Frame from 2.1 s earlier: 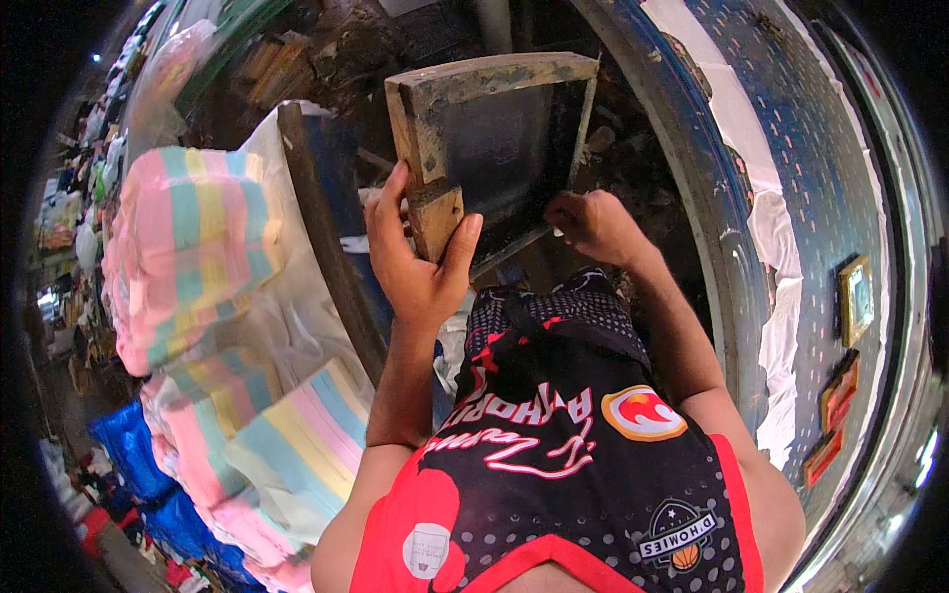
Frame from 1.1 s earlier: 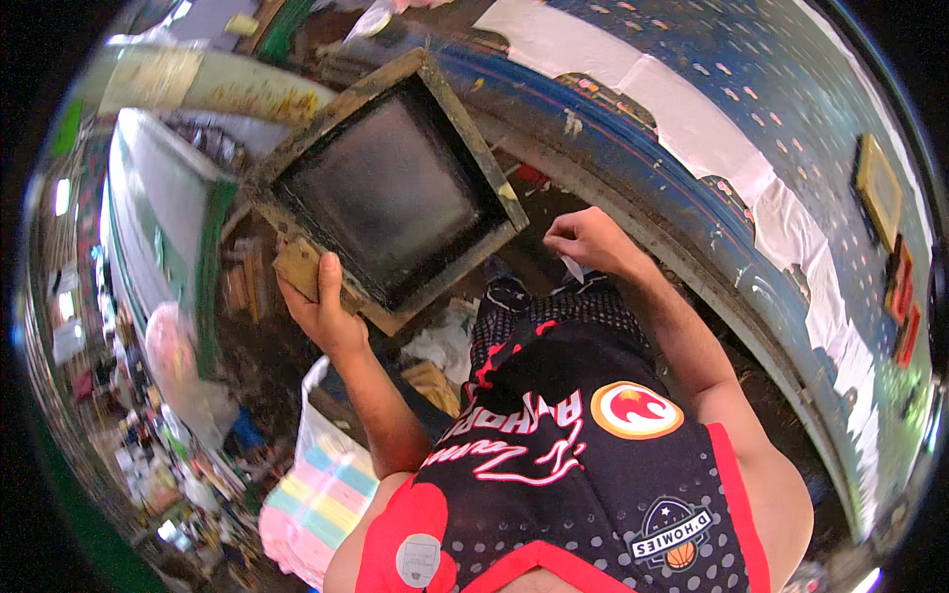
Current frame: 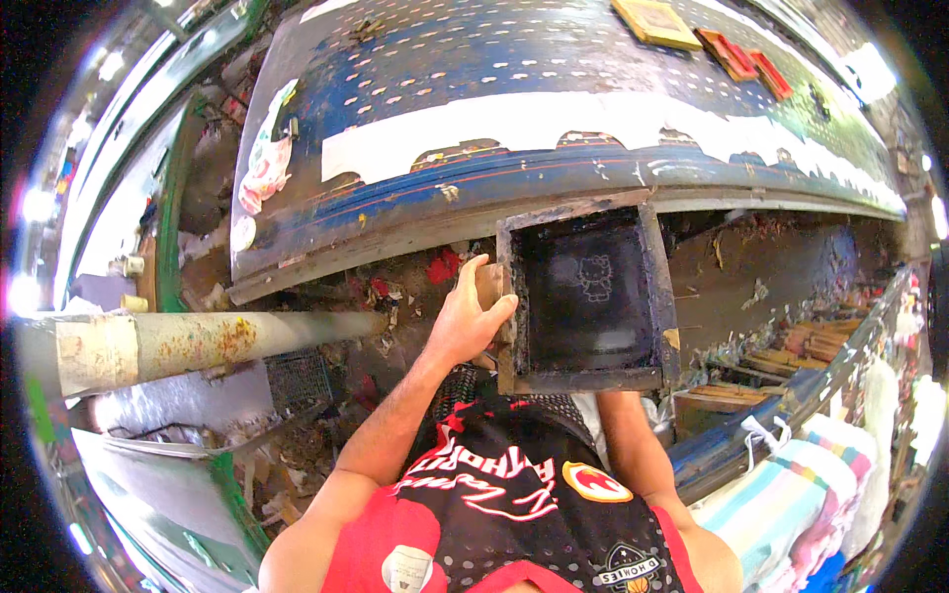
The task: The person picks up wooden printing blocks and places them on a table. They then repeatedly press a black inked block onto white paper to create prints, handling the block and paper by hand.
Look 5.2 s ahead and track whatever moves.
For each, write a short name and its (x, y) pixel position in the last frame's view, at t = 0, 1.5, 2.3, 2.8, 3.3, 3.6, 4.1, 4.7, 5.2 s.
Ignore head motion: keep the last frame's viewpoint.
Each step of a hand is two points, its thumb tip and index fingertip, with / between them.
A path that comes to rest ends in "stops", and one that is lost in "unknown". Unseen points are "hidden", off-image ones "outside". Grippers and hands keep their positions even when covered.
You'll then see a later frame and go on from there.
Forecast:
black wooden screen-printing frame: (586, 296) (527, 179) (358, 123) (389, 161) (395, 162) (397, 163) (395, 168) (392, 148) (382, 58)
left hand: (510, 297)/(477, 253) (450, 166)/(444, 138) (330, 148)/(311, 143) (356, 178)/(337, 158) (358, 184)/(338, 162) (349, 189)/(328, 164) (348, 192)/(336, 170) (352, 171)/(338, 154) (358, 50)/(342, 54)
right hand: (634, 283)/(599, 261) (578, 190)/(580, 179) (515, 159)/(517, 151) (465, 166)/(475, 147) (452, 187)/(462, 161) (499, 194)/(496, 187) (485, 193)/(481, 181) (499, 206)/(500, 189) (473, 181)/(476, 178)

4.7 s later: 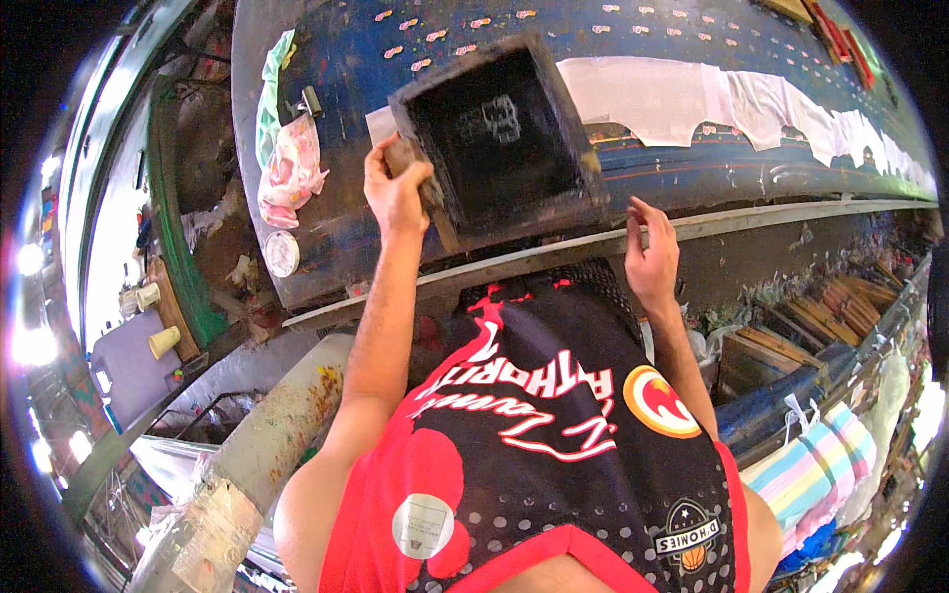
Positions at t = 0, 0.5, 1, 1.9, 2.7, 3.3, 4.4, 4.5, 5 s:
black wooden screen-printing frame: (492, 139) outside (437, 7) stops
white cut fabric piece: (467, 116) (467, 116) (468, 124) (452, 138) (466, 136) stops
left hand: (425, 164)/(396, 137) outside (363, 95)/(351, 86) (338, 158)/(336, 148) (362, 134)/(359, 135) (363, 143)/(358, 137) (328, 188)/(305, 182) (342, 167)/(339, 165) (350, 46)/(342, 44)
right hand: (632, 220)/(634, 199) (603, 187)/(607, 183) (541, 77)/(540, 62) (592, 112)/(577, 100) (557, 104)/(551, 75) (560, 107)/(555, 85) (579, 91)/(577, 80) (517, 114)/(517, 92) (405, 229)/(389, 189)

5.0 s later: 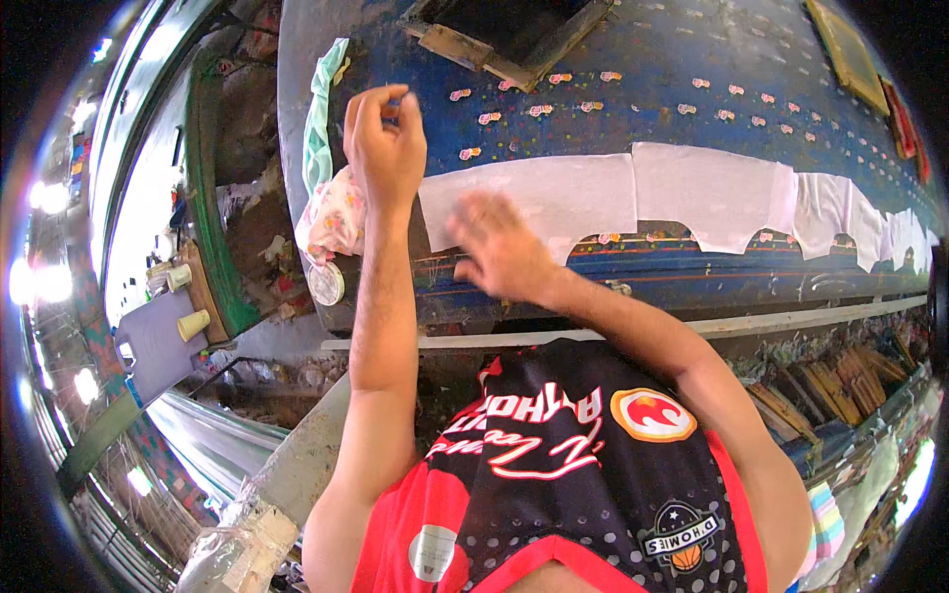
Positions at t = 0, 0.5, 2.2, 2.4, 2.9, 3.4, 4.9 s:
black wooden screen-printing frame: (512, 25) (515, 28) (547, 153) (536, 183) (539, 233) (539, 243) (541, 243)
left hand: (416, 95)/(406, 89) (469, 35)/(413, 29) (464, 172)/(428, 128) (461, 192)/(430, 150) (478, 248)/(456, 214) stops
right hand: (456, 291)/(444, 247) (456, 298)/(449, 251) (665, 182)/(652, 161) (648, 200)/(634, 193) (626, 240)/(623, 233) (628, 250)/(633, 239) (571, 232)/(558, 201)

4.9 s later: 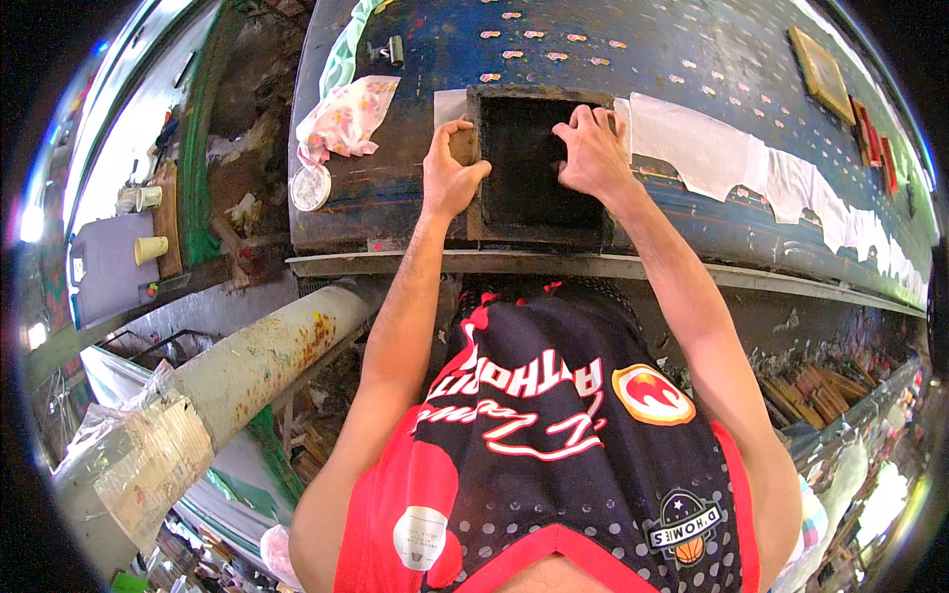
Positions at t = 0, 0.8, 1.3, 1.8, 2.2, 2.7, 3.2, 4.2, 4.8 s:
black wooden screen-printing frame: (540, 166) (538, 52) (553, 33) (517, 84) (539, 169) stops
left hand: (482, 162)/(465, 126) (469, 61)/(431, 34) (487, 30)/(445, 8) (450, 94)/(428, 56) (476, 171)/(459, 127) (476, 168)/(458, 126) (480, 168)/(466, 129) (491, 164)/(474, 126) (488, 163)/(469, 126)
right hand: (568, 163)/(559, 134) (655, 172)/(656, 165) (561, 177)/(553, 172) (634, 174)/(633, 172) (643, 191)/(640, 190) (624, 203)/(624, 204) (624, 201)/(631, 219) (634, 200)/(638, 219) (632, 199)/(635, 218)

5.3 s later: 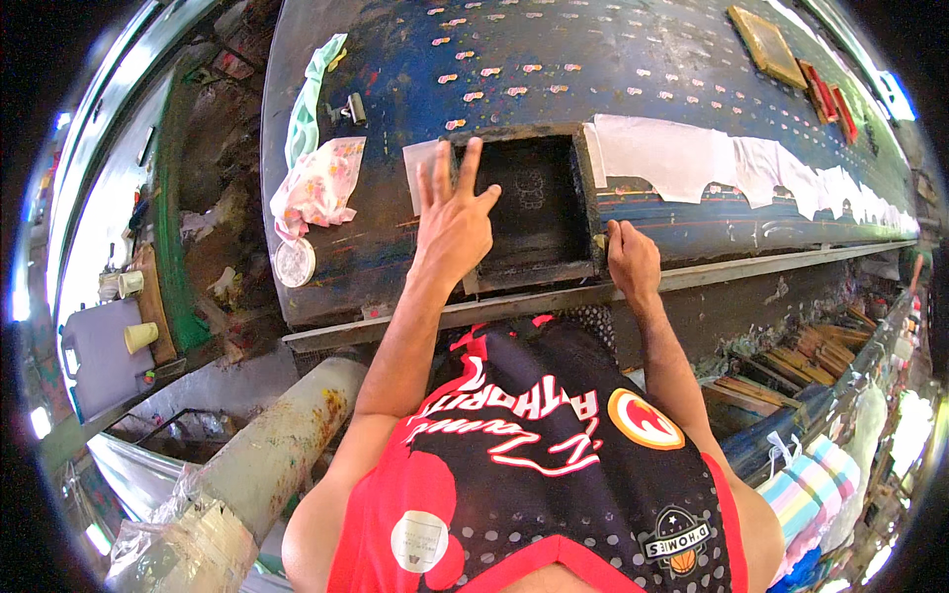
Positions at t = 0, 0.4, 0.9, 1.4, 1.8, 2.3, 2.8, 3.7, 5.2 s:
black wooden screen-printing frame: (522, 206) (521, 204) (519, 204) (524, 205) (523, 204) (524, 208) (523, 207) (524, 209) (465, 53)
left hand: (479, 209)/(496, 188) (477, 216)/(487, 199) (470, 194)/(468, 189) (467, 191)/(478, 185) (477, 193)/(471, 186) (477, 194)/(470, 188) (485, 193)/(471, 188) (485, 194)/(471, 189) (414, 48)/(394, 38)
right hand: (614, 221)/(621, 238) (612, 220)/(619, 238) (608, 221)/(615, 239) (608, 224)/(616, 240) (615, 219)/(623, 215) (553, 174)/(574, 110) (553, 180)/(569, 114) (551, 181)/(568, 115) (579, 198)/(586, 201)

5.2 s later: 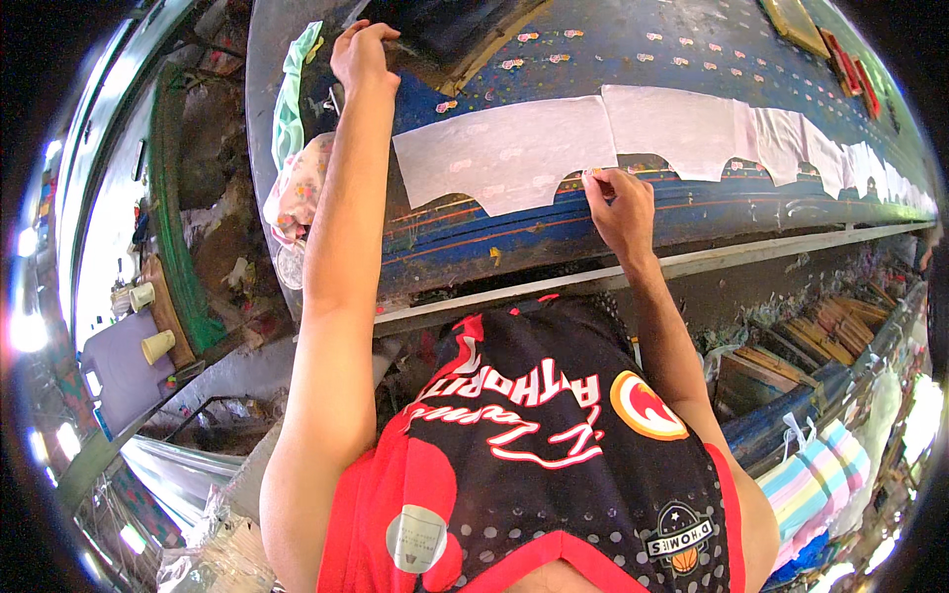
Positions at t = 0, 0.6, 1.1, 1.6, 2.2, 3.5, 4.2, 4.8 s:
black wooden screen-printing frame: (452, 27) (433, 37) (499, 175) (514, 191) (521, 191) (509, 180) (342, 109) (314, 146)
left hand: (394, 29)/(372, 20) (367, 38)/(352, 22) (435, 192)/(423, 156) (458, 205)/(447, 171) (463, 201)/(452, 169) (449, 207)/(429, 173) (315, 182)/(274, 175) (301, 215)/(263, 212)
right hand: (589, 178)/(597, 181) (592, 179)/(605, 194) (643, 179)/(651, 196) (592, 195)/(602, 199) (550, 181)/(555, 181) (611, 133)/(624, 149) (559, 208)/(548, 192) (590, 194)/(586, 185)

